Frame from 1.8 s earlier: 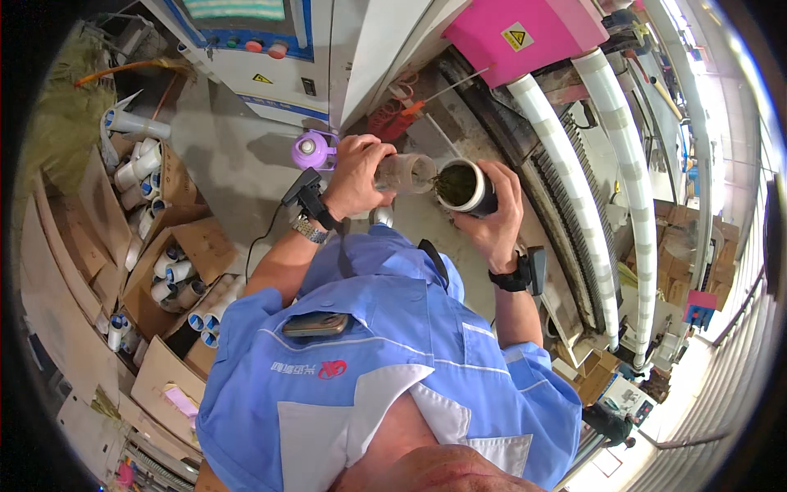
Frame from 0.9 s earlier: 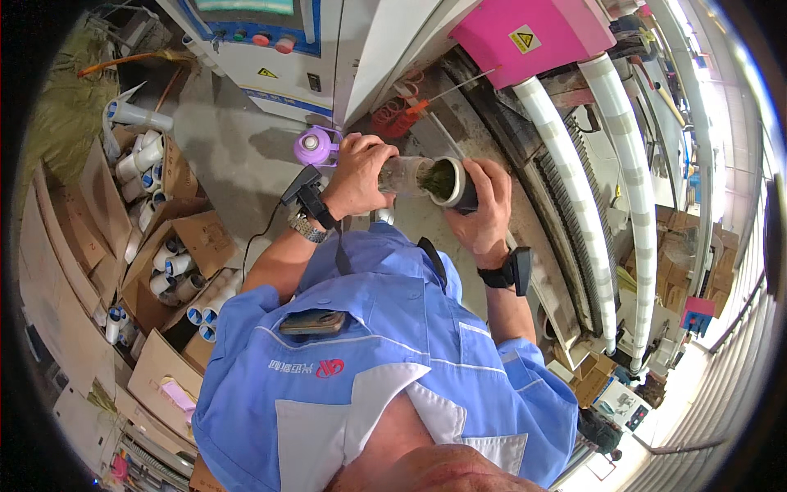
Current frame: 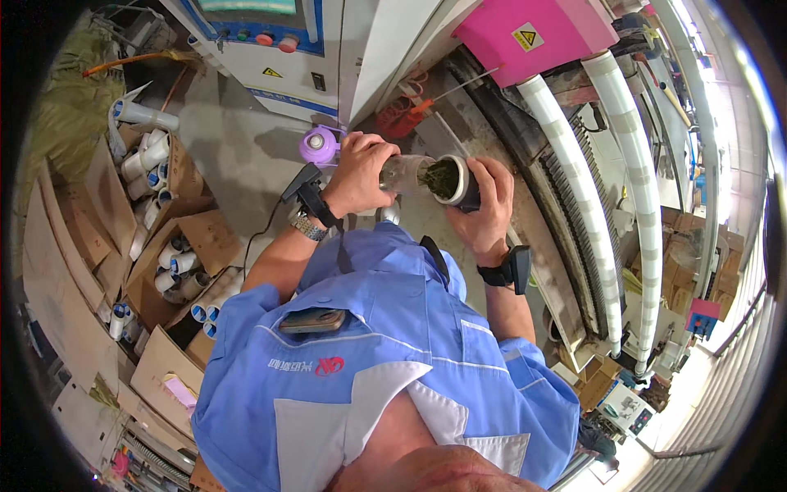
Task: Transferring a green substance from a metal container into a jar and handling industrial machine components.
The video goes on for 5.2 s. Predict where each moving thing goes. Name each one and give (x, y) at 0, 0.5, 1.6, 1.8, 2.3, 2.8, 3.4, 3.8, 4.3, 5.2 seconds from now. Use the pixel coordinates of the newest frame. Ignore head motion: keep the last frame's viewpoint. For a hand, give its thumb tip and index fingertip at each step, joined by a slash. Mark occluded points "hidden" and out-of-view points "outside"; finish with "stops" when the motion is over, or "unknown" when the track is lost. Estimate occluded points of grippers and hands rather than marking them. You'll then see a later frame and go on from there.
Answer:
clear glass jar: (405, 175) (412, 174) (407, 177) (406, 177) (403, 174) (408, 175) (408, 175) (396, 141) (333, 47) (424, 104)
dark tea canister with white rim: (456, 182) (474, 184) (466, 188) (457, 187) (455, 182) (460, 187) (459, 186) (476, 157) (519, 101) (506, 87)
left hand: (390, 191)/(398, 156) (398, 193)/(407, 149) (395, 198)/(400, 156) (394, 196)/(400, 152) (391, 196)/(398, 155) (393, 192)/(398, 155) (395, 195)/(401, 156) (400, 175)/(402, 124) (340, 74)/(336, 18) (414, 131)/(404, 88)
right hand: (458, 201)/(471, 162) (455, 212)/(486, 165) (466, 210)/(479, 166) (462, 206)/(472, 165) (459, 207)/(470, 163) (462, 208)/(474, 164) (454, 207)/(472, 165) (459, 190)/(492, 133) (517, 127)/(532, 78) (504, 112)/(516, 63)

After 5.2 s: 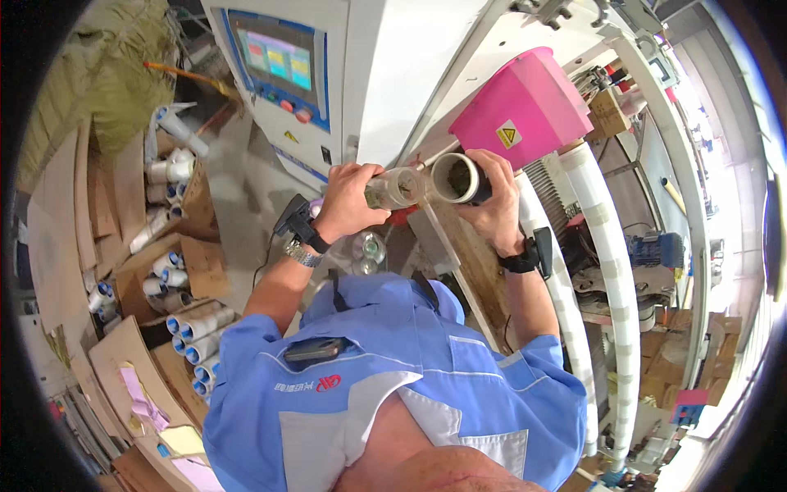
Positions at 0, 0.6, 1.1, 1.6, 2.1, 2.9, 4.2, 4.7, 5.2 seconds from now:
clear glass jar: (396, 189) (393, 211) (391, 211) (395, 211) (398, 208) (398, 203) (302, 52) (282, 25) (251, 62)
dark tea canister with white rim: (462, 178) (442, 202) (441, 203) (445, 203) (446, 199) (447, 194) (623, 21) (600, 13) (577, 1)
left hand: (384, 212)/(381, 173) (385, 234)/(383, 196) (382, 233)/(381, 195) (385, 233)/(386, 197) (388, 230)/(389, 194) (388, 223)/(389, 187) (296, 68)/(298, 39) (276, 47)/(282, 18) (246, 77)/(232, 52)
right hand: (461, 201)/(472, 156) (443, 217)/(443, 175) (440, 217)/(443, 175) (443, 219)/(449, 178) (446, 212)/(449, 172) (448, 205)/(452, 166) (619, 15)/(637, 10) (590, 9)/(594, 4) (633, 11)/(642, 9)

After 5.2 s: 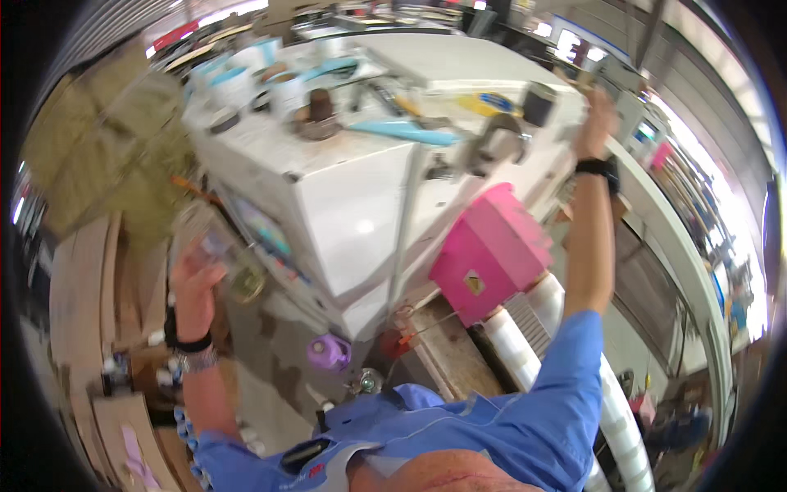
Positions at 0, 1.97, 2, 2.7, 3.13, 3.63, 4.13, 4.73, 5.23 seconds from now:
clear glass jar: (221, 255) (235, 315) (237, 313) (282, 336) (282, 340) (283, 340) (286, 335) (279, 351) (307, 344)
dark round canister lid: hidden (596, 139) (613, 123) (545, 83) (543, 84) (543, 84) (543, 80) (530, 86) hidden
left hand: (217, 269)/(209, 243) (232, 329)/(234, 304) (235, 330)/(235, 304) (285, 353)/(265, 324) (282, 357)/(268, 329) (284, 358)/(266, 330) (286, 353)/(266, 322) (282, 367)/(264, 336) (308, 362)/(307, 330)
right hand: (585, 98)/(594, 90) (619, 153)/(625, 132) (623, 135)/(636, 119) (539, 83)/(545, 80) (539, 84)/(534, 83) (526, 95)/(542, 73) (527, 84)/(543, 70) (523, 93)/(538, 83) (520, 337)/(502, 333)

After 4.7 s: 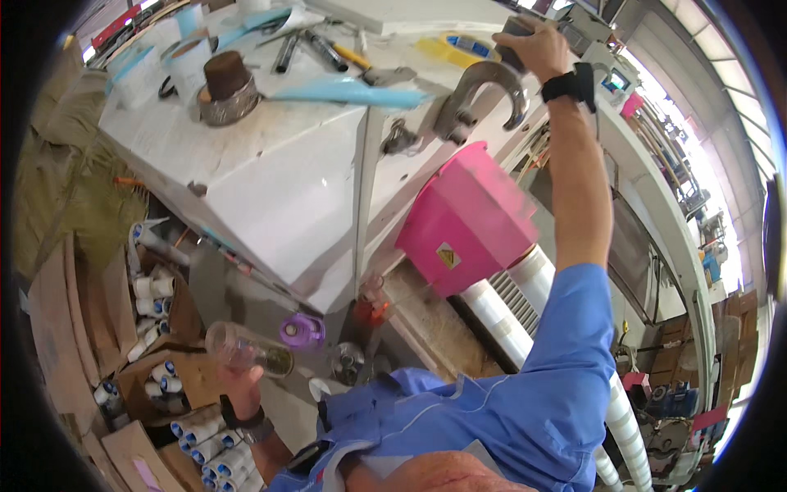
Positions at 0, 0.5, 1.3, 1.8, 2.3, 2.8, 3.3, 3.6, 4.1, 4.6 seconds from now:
clear glass jar: (250, 351) (278, 335) (325, 370) (341, 372) (364, 377) (363, 376) (357, 374) (358, 375) (362, 378) (364, 378)
stainless steel thermos kettle: (348, 360) (348, 360) (366, 360) (385, 405) (398, 417) (391, 411) (386, 406) stops
left hand: (256, 368)/(231, 336) (283, 356)/(276, 319) (308, 374)/(310, 354) (335, 379)/(338, 359) (359, 385)/(360, 367) (355, 384)/(359, 365) (350, 382)/(354, 362) (350, 380)/(355, 361) (353, 384)/(358, 365) (356, 385)/(359, 366)
right hand: (514, 33)/(532, 24) (512, 319)/(492, 314) (355, 371)/(352, 369) (393, 426)/(395, 431) (414, 442)/(415, 443) (405, 435)/(410, 439) (402, 430)/(411, 436) (406, 435)/(413, 437) stops

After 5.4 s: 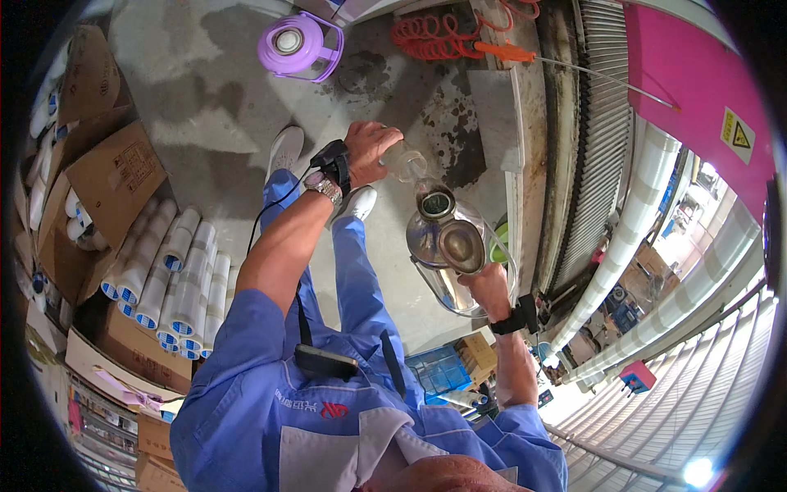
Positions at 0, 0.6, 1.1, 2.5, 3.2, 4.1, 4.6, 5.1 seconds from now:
clear glass jar: (402, 161) (402, 160) (401, 158) (403, 159) (408, 160) (351, 119) (291, 82) (243, 76)
stainless steel thermos kettle: (444, 228) (442, 228) (443, 225) (443, 226) (445, 230) (426, 147) (385, 77) (380, 80)
left hand: (381, 169)/(399, 136) (382, 170)/(399, 136) (383, 170)/(398, 136) (385, 168)/(400, 134) (391, 169)/(404, 136) (349, 138)/(346, 100) (304, 106)/(289, 71) (274, 103)/(242, 52)
right hand: (459, 282)/(469, 281) (459, 281)/(468, 280) (460, 280)/(470, 281) (457, 280)/(468, 281) (458, 284)/(462, 282) (412, 187)/(410, 187) (386, 116)/(386, 106) (397, 155)/(395, 149)

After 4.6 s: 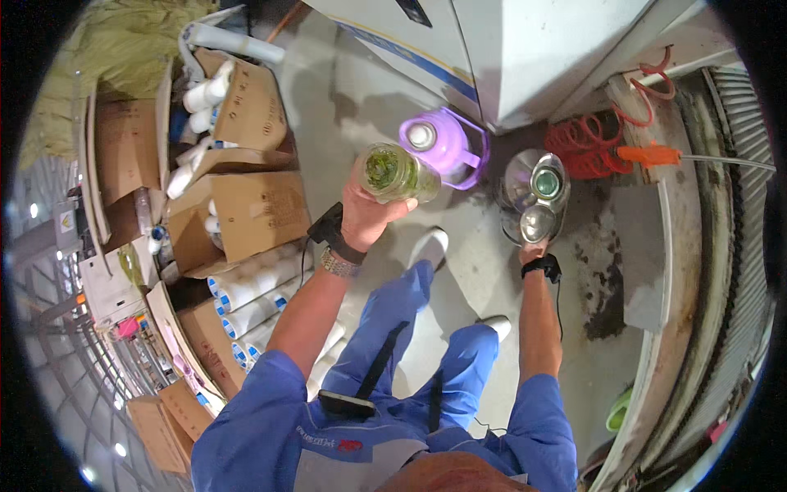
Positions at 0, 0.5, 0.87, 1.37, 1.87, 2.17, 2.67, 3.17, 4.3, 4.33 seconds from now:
clear glass jar: (398, 176) (309, 158) (132, 173) (54, 214) (71, 203) (181, 217) (312, 213) (371, 242) hidden hidden
stainless steel thermos kettle: (535, 188) (518, 190) stops
dark brown thermos stopper: hidden hidden hidden hidden hidden (546, 245) (522, 181) (528, 178) hidden hidden
left hand: (411, 205)/(397, 164) (339, 193)/(310, 134) (159, 238)/(125, 135) (64, 252)/(51, 188) (81, 246)/(73, 173) (205, 279)/(190, 174) (338, 268)/(318, 158) (391, 299)/(406, 190) unknown
right hand: (533, 233)/(536, 223) (530, 281)/(530, 274) unknown

